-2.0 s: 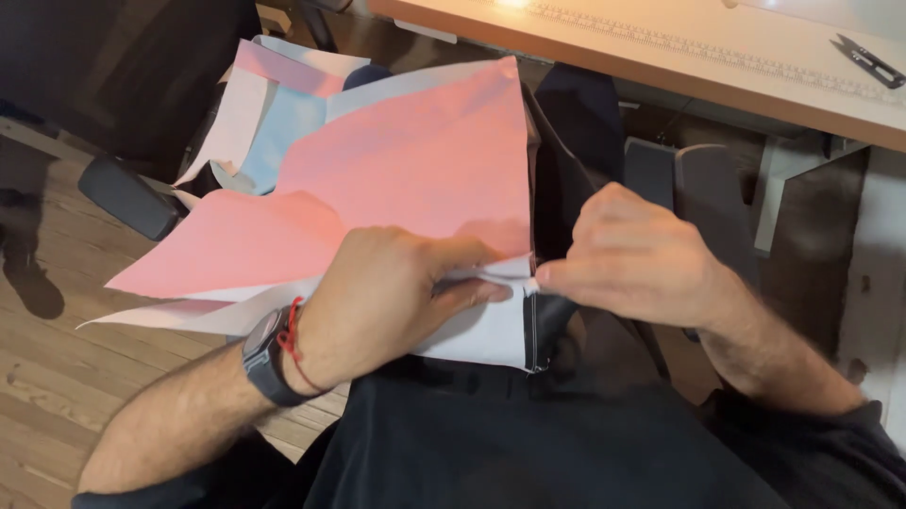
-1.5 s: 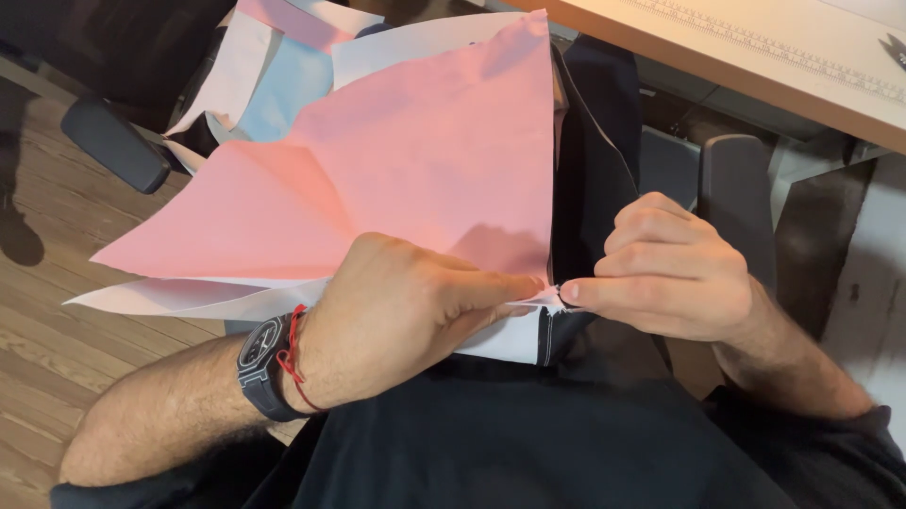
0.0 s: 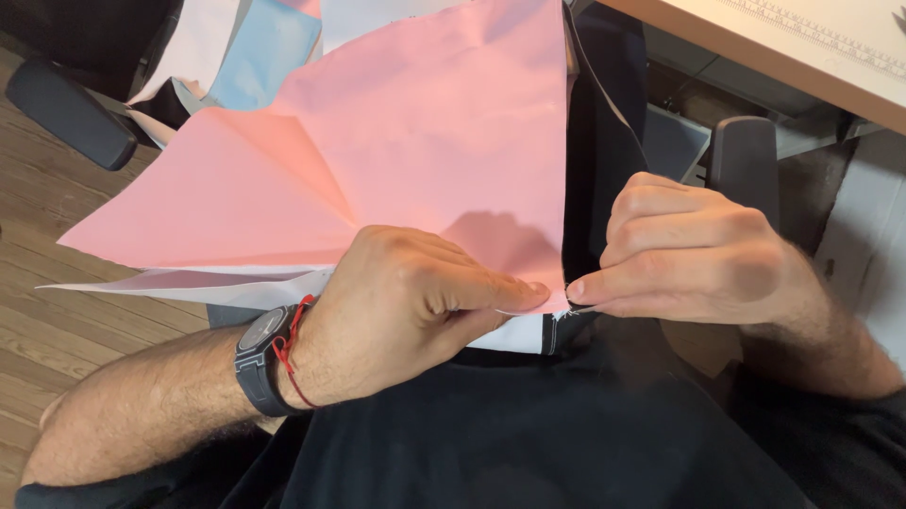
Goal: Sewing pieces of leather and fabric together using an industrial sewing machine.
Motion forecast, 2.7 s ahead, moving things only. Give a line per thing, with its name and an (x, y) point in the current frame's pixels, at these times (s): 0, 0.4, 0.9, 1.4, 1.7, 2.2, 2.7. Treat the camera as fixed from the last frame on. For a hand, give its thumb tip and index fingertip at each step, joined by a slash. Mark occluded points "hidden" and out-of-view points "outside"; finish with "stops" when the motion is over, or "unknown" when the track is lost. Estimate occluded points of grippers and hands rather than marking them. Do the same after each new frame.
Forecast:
pink, white and black leather bag panels: (403, 191) (395, 184) (385, 191) (395, 186) (399, 147) (402, 149) (409, 153)
left hand: (515, 307)/(536, 296) (529, 282)/(511, 259) (436, 250)/(418, 234) (385, 244)/(339, 221) (299, 205)/(281, 187) (277, 164)/(246, 138) (234, 167)/(218, 149)
right hand: (586, 317)/(582, 286) (542, 297)/(541, 257) (564, 248)/(556, 228) (606, 228)/(594, 212) (596, 163)/(594, 151) (589, 128)/(596, 120) (614, 117)/(611, 110)

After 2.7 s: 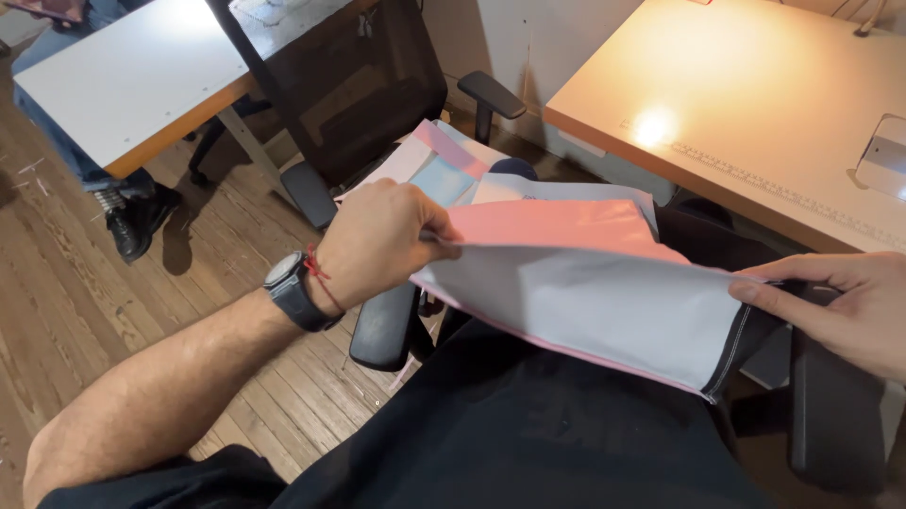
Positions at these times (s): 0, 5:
pink, white and black leather bag panels: (566, 276) (540, 214)
left hand: (458, 255)/(450, 242) outside/(499, 3)

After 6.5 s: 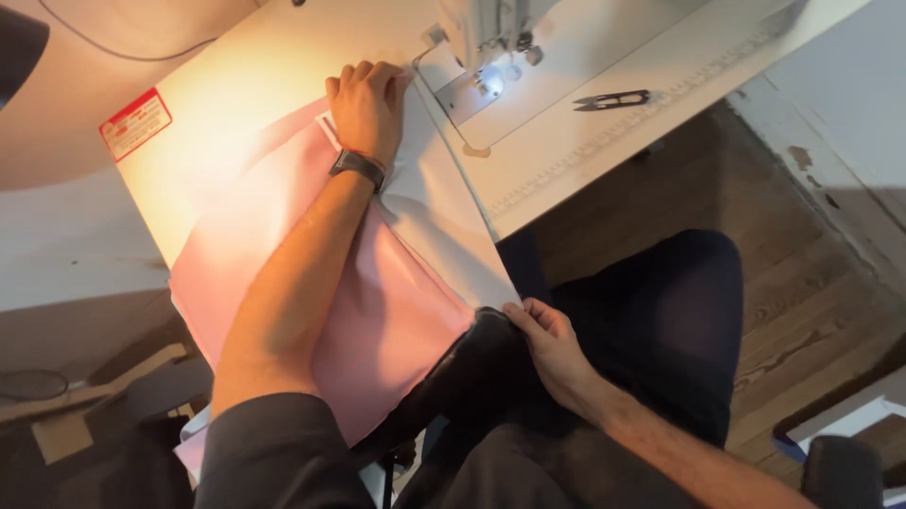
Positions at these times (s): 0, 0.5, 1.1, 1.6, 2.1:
pink, white and black leather bag panels: (361, 276) (353, 260) (358, 254) stops
left hand: (401, 78)/(397, 78) (432, 100)/(412, 95) (457, 188)/(415, 98) (450, 152)/(421, 88) (455, 157)/(405, 77)
right hand: (508, 309)/(509, 324) (512, 300)/(515, 318) (518, 292)/(526, 310) (513, 302)/(515, 315) (518, 298)/(525, 314)

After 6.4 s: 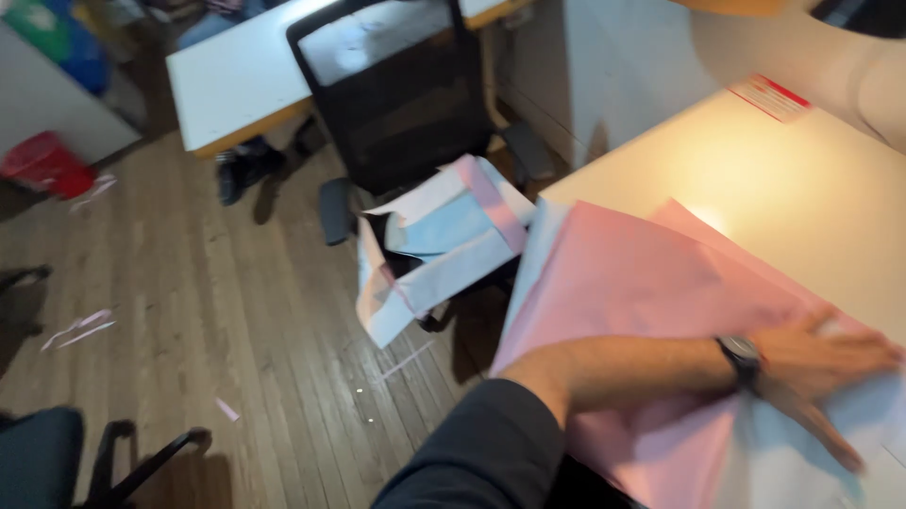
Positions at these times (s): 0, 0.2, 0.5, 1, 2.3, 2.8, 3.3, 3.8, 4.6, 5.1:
pink, white and black leather bag panels: (672, 339) (648, 386) (702, 361) (734, 354) (743, 339) (740, 335) (726, 335) (734, 334) (732, 337) (739, 331)
left hand: (842, 470)/(902, 366) (835, 464)/(878, 358) (880, 462)/outside outside outside outside (898, 479)/outside (905, 478)/outside stops

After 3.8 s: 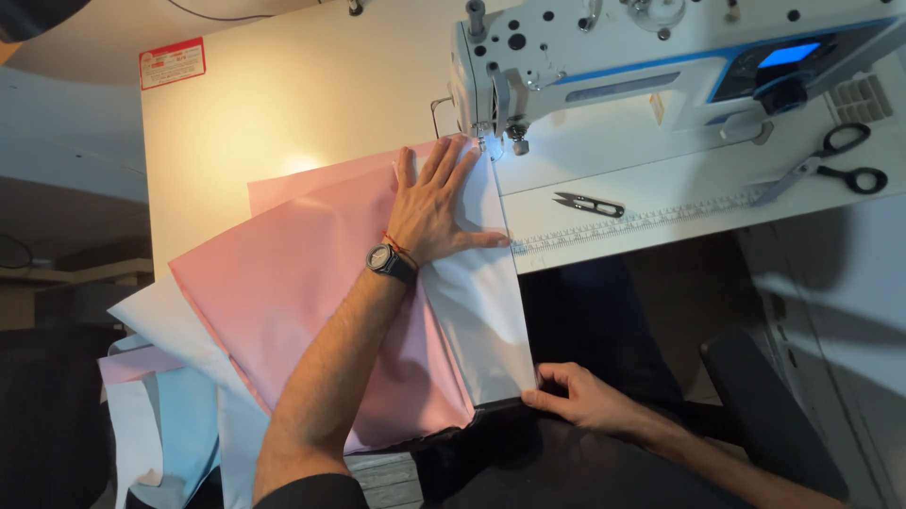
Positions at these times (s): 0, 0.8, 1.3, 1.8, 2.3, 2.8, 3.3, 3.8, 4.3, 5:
pink, white and black leather bag panels: (361, 290) (361, 297) (359, 288) (357, 289) (359, 290) (362, 288) (341, 293) (360, 285) stops
left hand: (504, 243)/(470, 147) (505, 243)/(470, 145) (504, 240)/(468, 143) (504, 237)/(466, 141) (505, 236)/(467, 138) (505, 240)/(469, 138) (712, 264)/(724, 148) (763, 256)/(738, 139) (750, 254)/(740, 157) (704, 263)/(742, 176)
right hand: (526, 401)/(528, 404) (527, 394)/(532, 402) (526, 392)/(528, 401) (526, 389)/(524, 396) (529, 389)/(527, 396) (528, 392)/(528, 399) (518, 393)/(523, 398) (539, 387)/(543, 396) stops

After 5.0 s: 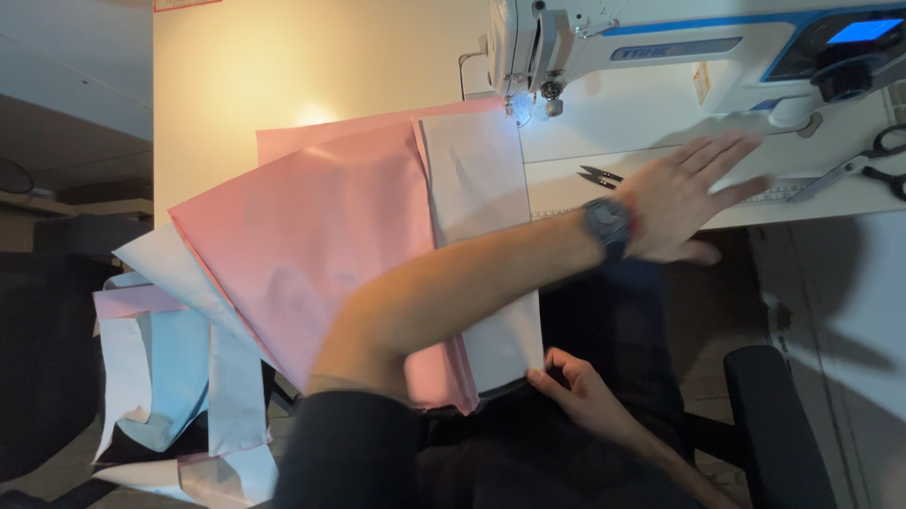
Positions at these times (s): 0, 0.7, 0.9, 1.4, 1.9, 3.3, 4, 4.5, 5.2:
pink, white and black leather bag panels: (361, 254) (377, 252) (375, 250) (373, 249) (369, 250) (371, 250) (378, 243) (377, 231) (372, 245)
left hand: (716, 261)/(766, 174) (397, 147)/(339, 121) (401, 142)/(339, 115) (385, 141)/(325, 140) (519, 231)/(519, 139) (509, 170)/(490, 138) (499, 104)/(487, 88) (500, 100)/(478, 75) (496, 93)/(490, 85)
right hand: (534, 373)/(537, 384) (531, 369)/(536, 380) (527, 374)/(531, 384) (528, 375)/(536, 387) (528, 368)/(535, 379) (550, 361)/(529, 341) (549, 358)/(530, 339) (550, 349)/(530, 332) (549, 364)/(528, 343)

